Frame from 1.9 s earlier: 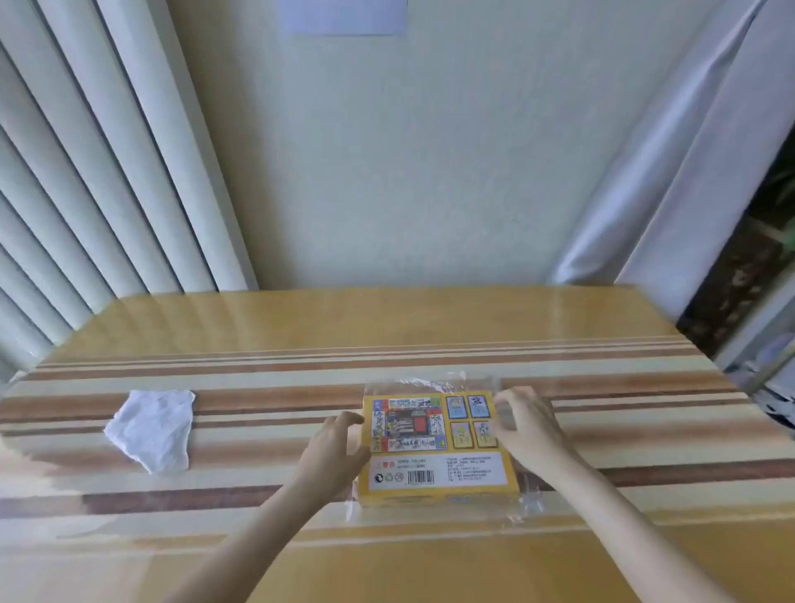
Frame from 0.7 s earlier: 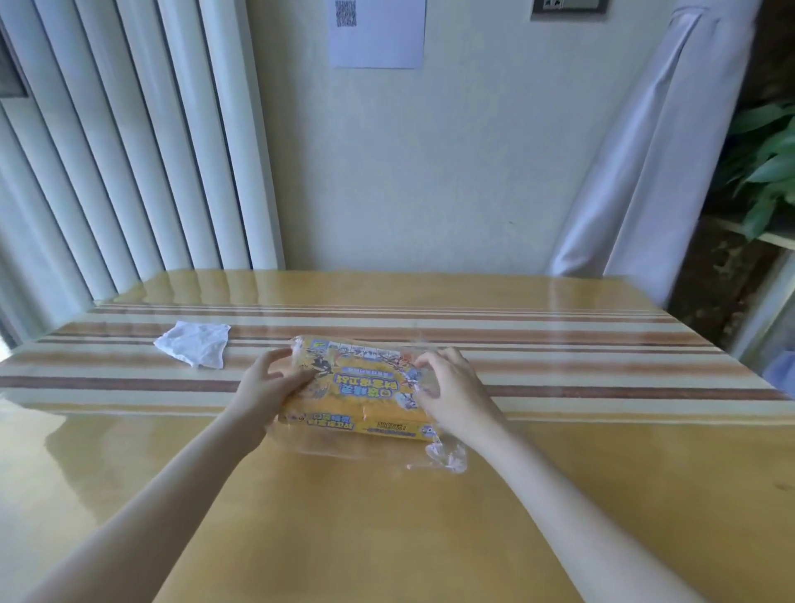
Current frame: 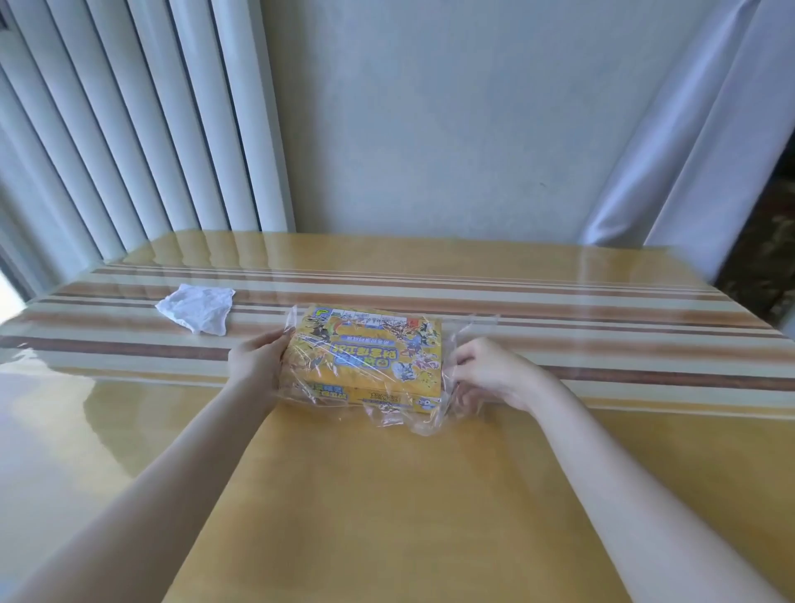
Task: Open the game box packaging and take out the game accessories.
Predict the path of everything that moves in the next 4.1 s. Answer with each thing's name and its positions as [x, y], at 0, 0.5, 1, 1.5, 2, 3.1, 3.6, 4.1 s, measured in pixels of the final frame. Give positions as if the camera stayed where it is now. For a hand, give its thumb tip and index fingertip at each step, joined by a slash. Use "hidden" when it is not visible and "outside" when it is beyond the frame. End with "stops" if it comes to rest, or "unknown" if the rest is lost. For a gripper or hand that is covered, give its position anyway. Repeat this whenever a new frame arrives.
yellow game box: [366, 357] [345, 329] [338, 265] [357, 262] [348, 271] [313, 293] [333, 308] [316, 306]
clear plastic bag: [379, 366] [356, 337] [250, 302] [226, 257] [270, 243] [271, 257] stops
left hand: [294, 334]/[292, 327] [249, 334]/[262, 336] [170, 297]/[171, 302] [142, 293]/[147, 311] [222, 245]/[201, 271] [284, 294]/[297, 314] [314, 285]/[309, 290] [288, 295]/[295, 313]
right hand: [456, 381]/[448, 386] [416, 312]/[397, 295] [404, 266]/[412, 257] [419, 273]/[415, 273] [407, 277]/[400, 276] [408, 273]/[418, 259] [405, 290]/[399, 311] [423, 265]/[410, 283]

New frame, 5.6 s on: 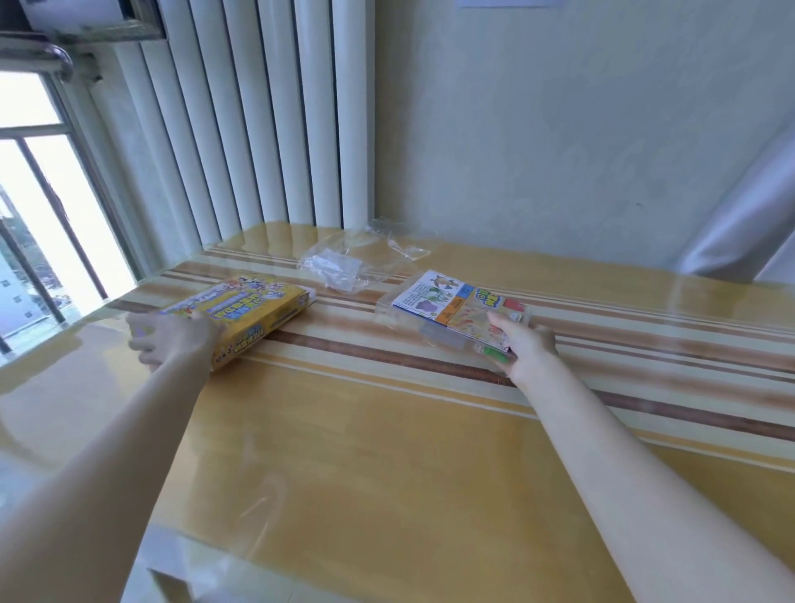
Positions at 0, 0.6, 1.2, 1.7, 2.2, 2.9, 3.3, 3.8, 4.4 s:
colorful paper game board: [457, 306] [534, 321] [569, 317] [564, 325] [530, 305] [495, 282] [453, 209] [508, 324] [552, 166]
clear plastic tray with game pieces: [450, 332] [565, 356] [748, 357] [755, 352] stops
left hand: [197, 317]/[130, 325] [508, 333]/[476, 302] [528, 311]/[535, 317] [517, 308]/[505, 299] [449, 252]/[477, 300] [454, 271]/[462, 278] [406, 184]/[417, 187] [476, 226]/[476, 231] [443, 108]/[448, 93]
right hand: [479, 313]/[504, 322] [571, 304]/[588, 309] [722, 362]/[768, 381] [635, 320]/[631, 335] [591, 248]/[586, 278] [549, 280]/[531, 279] [548, 213]/[534, 256] [477, 234]/[495, 208] [645, 98]/[594, 48]

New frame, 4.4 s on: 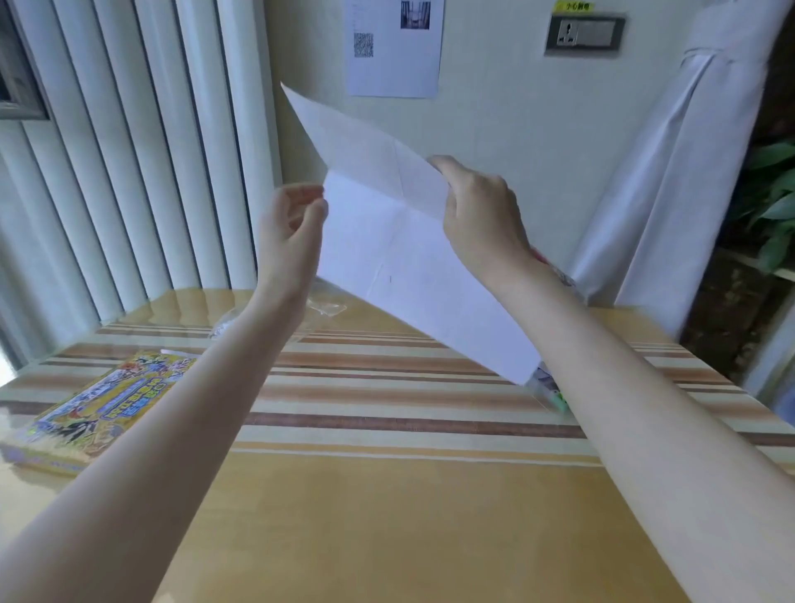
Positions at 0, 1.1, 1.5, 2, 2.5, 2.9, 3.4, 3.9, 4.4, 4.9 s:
colorful paper game board: [416, 242] [386, 421] [390, 413] [388, 402] [436, 405] [399, 339] [390, 428] [380, 402] [375, 409] [375, 409]
left hand: [318, 202]/[321, 190] [368, 421]/[369, 397] [366, 427]/[369, 397] [350, 401]/[358, 373] [411, 263]/[429, 206] [306, 277]/[310, 270] [275, 343]/[278, 321] [290, 353]/[281, 348] [269, 332]/[259, 321] [399, 399]/[386, 376]
right hand: [471, 193]/[432, 156] [452, 410]/[456, 392] [488, 386]/[498, 354] [493, 352]/[491, 327] [428, 261]/[423, 264] [442, 259]/[437, 224] [373, 386]/[389, 358] [333, 377]/[341, 350] [319, 374]/[329, 344] [406, 392]/[428, 362]

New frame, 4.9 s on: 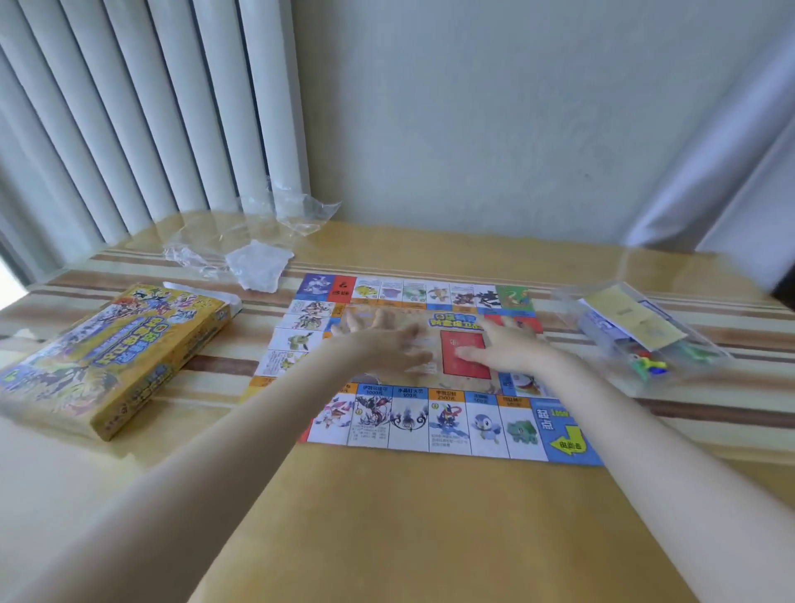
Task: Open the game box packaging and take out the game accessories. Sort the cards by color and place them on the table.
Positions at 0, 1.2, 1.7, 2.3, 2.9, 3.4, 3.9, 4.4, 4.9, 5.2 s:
clear plastic tray with game pieces: [636, 336] [636, 336] [636, 336] [636, 336] [636, 336] [636, 336] [636, 336] [636, 336] [651, 349] [680, 326]
yellow paper money stack: [634, 317] [619, 317] [639, 295] [726, 326] [773, 341] stops
blue card deck: hidden hidden [651, 325] [651, 325] [651, 325] [651, 325] [651, 324] [654, 283] [601, 281] [602, 294]
purple card deck: [599, 328] [599, 328] [599, 328] [599, 328] [599, 328] [599, 328] [599, 328] [599, 328] [599, 339] [637, 330]
left hand: [444, 358]/[425, 326] [613, 355]/[623, 328] [599, 302]/[608, 308] [602, 315]/[605, 310] [617, 306]/[616, 311] [631, 308]/[632, 312] [639, 304]/[618, 312] [639, 279]/[641, 284] [585, 274]/[590, 280] [588, 290]/[596, 293]
right hand: [449, 348]/[475, 311] [618, 338]/[659, 313] [662, 298]/[658, 294] [743, 337]/[726, 335] [682, 329]/[669, 318] [685, 334]/[671, 318] [679, 333]/[671, 316] [666, 316]/[672, 305] [610, 367]/[621, 291] [662, 362]/[636, 285]

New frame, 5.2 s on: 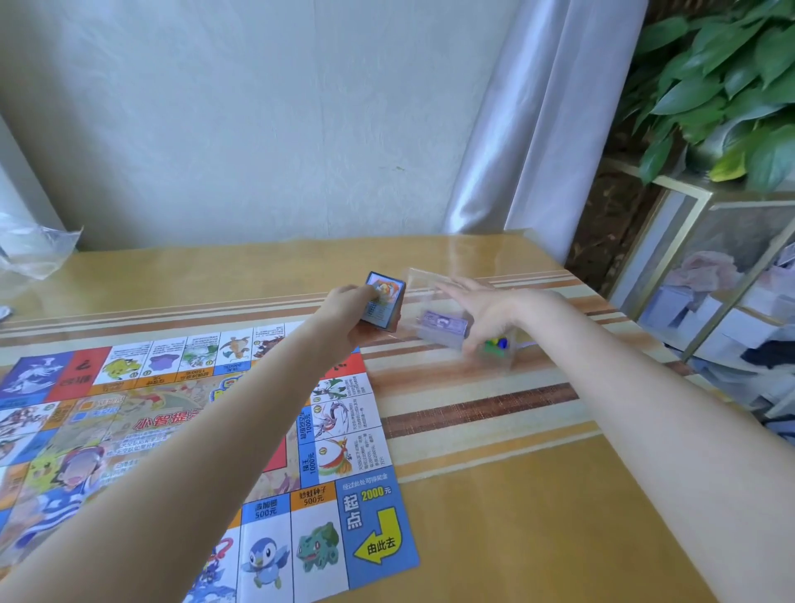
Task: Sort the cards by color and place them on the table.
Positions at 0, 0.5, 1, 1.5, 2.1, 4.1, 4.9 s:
blue card deck: [383, 301] [391, 326] [391, 318] [403, 318] [454, 399] stops
left hand: [377, 296]/[382, 300] [400, 321]/[397, 326] [388, 289]/[409, 308] [397, 292]/[424, 314] [390, 335]/[399, 339] [436, 299]/[424, 300] [457, 315]/[424, 277]
right hand: [461, 358]/[434, 279] [371, 358]/[387, 310] [373, 350]/[394, 305] [394, 352]/[407, 311] [463, 433]/[450, 395] [453, 342]/[441, 305] [457, 344]/[470, 327]

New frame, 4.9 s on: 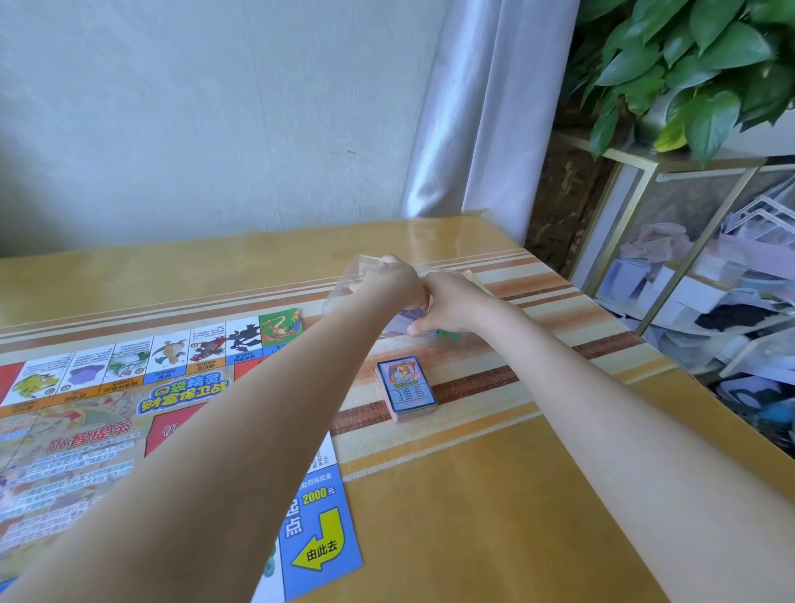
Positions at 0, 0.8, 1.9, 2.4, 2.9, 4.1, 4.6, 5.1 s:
purple card deck: [400, 323] [400, 323] [397, 324] [405, 299] [415, 289] [478, 367] stops
left hand: [408, 301]/[374, 264] [414, 297]/[395, 297] [408, 299]/[378, 274] [391, 295]/[394, 278] [409, 292]/[403, 255] [485, 387]/[463, 341] [380, 322]/[411, 304] [374, 322]/[410, 303]
right hand: [408, 332]/[419, 313] [408, 331]/[420, 314] [407, 333]/[416, 317] [401, 329]/[408, 299] [404, 320]/[406, 296] [485, 395]/[458, 345] [428, 323]/[427, 322] [438, 337]/[423, 326]

